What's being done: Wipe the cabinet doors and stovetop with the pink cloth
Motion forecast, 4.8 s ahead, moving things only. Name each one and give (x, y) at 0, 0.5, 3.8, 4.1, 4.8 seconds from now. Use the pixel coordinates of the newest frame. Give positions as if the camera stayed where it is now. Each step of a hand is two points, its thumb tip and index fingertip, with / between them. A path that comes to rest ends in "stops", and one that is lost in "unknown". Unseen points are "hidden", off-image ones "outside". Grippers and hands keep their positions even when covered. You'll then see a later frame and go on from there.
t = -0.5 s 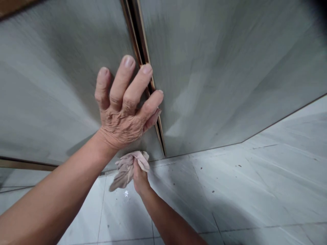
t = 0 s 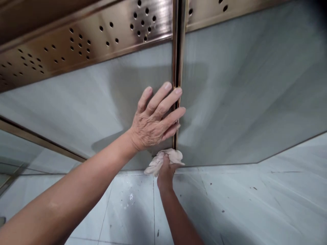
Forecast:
pink cloth: (163, 161) (142, 186) (110, 142) (114, 89) (121, 109)
left hand: (178, 129)/(184, 113) (125, 175)/(124, 162) (114, 138)/(87, 119) (135, 101)/(124, 83) (128, 122)/(121, 107)
right hand: (163, 151)/(159, 150) (139, 169)/(139, 172) (207, 105)/(214, 81) stops

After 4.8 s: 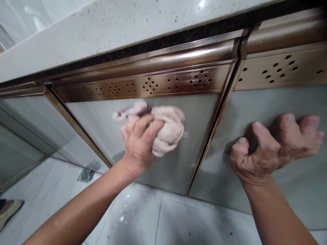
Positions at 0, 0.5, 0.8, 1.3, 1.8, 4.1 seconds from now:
pink cloth: (161, 128) (167, 169) (171, 151) (170, 166) (169, 170) (190, 129)
left hand: (164, 139)/(162, 127) (170, 176)/(172, 169) (173, 163)/(177, 155) (168, 172)/(174, 167) (170, 176)/(174, 170) (192, 144)/(192, 125)

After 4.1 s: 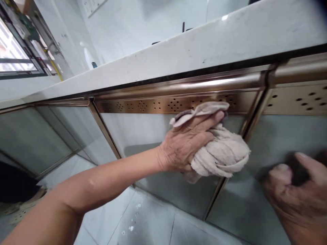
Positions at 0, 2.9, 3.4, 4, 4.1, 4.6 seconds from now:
pink cloth: (215, 146) (185, 231) (159, 229) (154, 175) (153, 173) (155, 169)
left hand: (216, 162)/(216, 142) (181, 224)/(190, 219) (162, 223)/(169, 211) (156, 174)/(153, 168) (156, 173)/(152, 165) (159, 169)/(154, 161)

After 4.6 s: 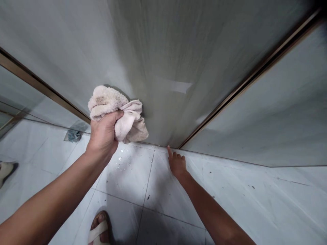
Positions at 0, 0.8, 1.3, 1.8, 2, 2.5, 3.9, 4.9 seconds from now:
pink cloth: (120, 114) (121, 114) (122, 114) (124, 114) (123, 114) (123, 114) (123, 115) (125, 119)
left hand: (126, 113)/(117, 104) (128, 112)/(119, 108) (127, 113)/(120, 110) (130, 112)/(121, 110) (129, 112)/(122, 109) (129, 112)/(120, 110) (129, 114)/(120, 107) (127, 117)/(117, 105)
right hand: (172, 158)/(169, 148) (171, 159)/(168, 148) (171, 157)/(167, 147) (170, 158)/(165, 150) (175, 159)/(167, 148) (174, 160)/(171, 158) (142, 149)/(143, 148) (150, 156)/(150, 157)

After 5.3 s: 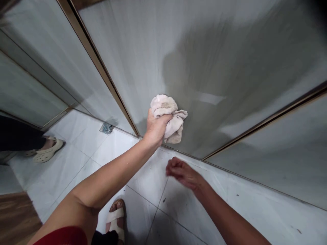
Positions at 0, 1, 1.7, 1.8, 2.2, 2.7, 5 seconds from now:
pink cloth: (168, 117) (209, 135) (184, 143) (184, 142) (204, 149) hidden hidden
left hand: (172, 116)/(163, 108) (221, 145)/(227, 140) (191, 142)/(186, 128) (191, 142)/(186, 128) (213, 155)/(203, 128) (188, 139)/(187, 137) unknown
right hand: (169, 171)/(168, 173) (242, 148)/(235, 148) (207, 188)/(200, 178) (209, 182)/(203, 171) (194, 161)/(211, 133) unknown

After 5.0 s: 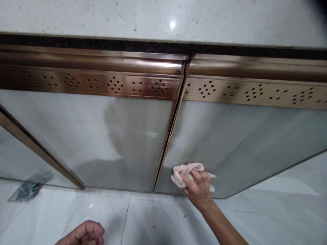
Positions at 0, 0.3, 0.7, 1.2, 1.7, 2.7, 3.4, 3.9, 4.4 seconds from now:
pink cloth: hidden (242, 114) (180, 160) (223, 136) (175, 182) (155, 187) (189, 186) (175, 191) (187, 172)

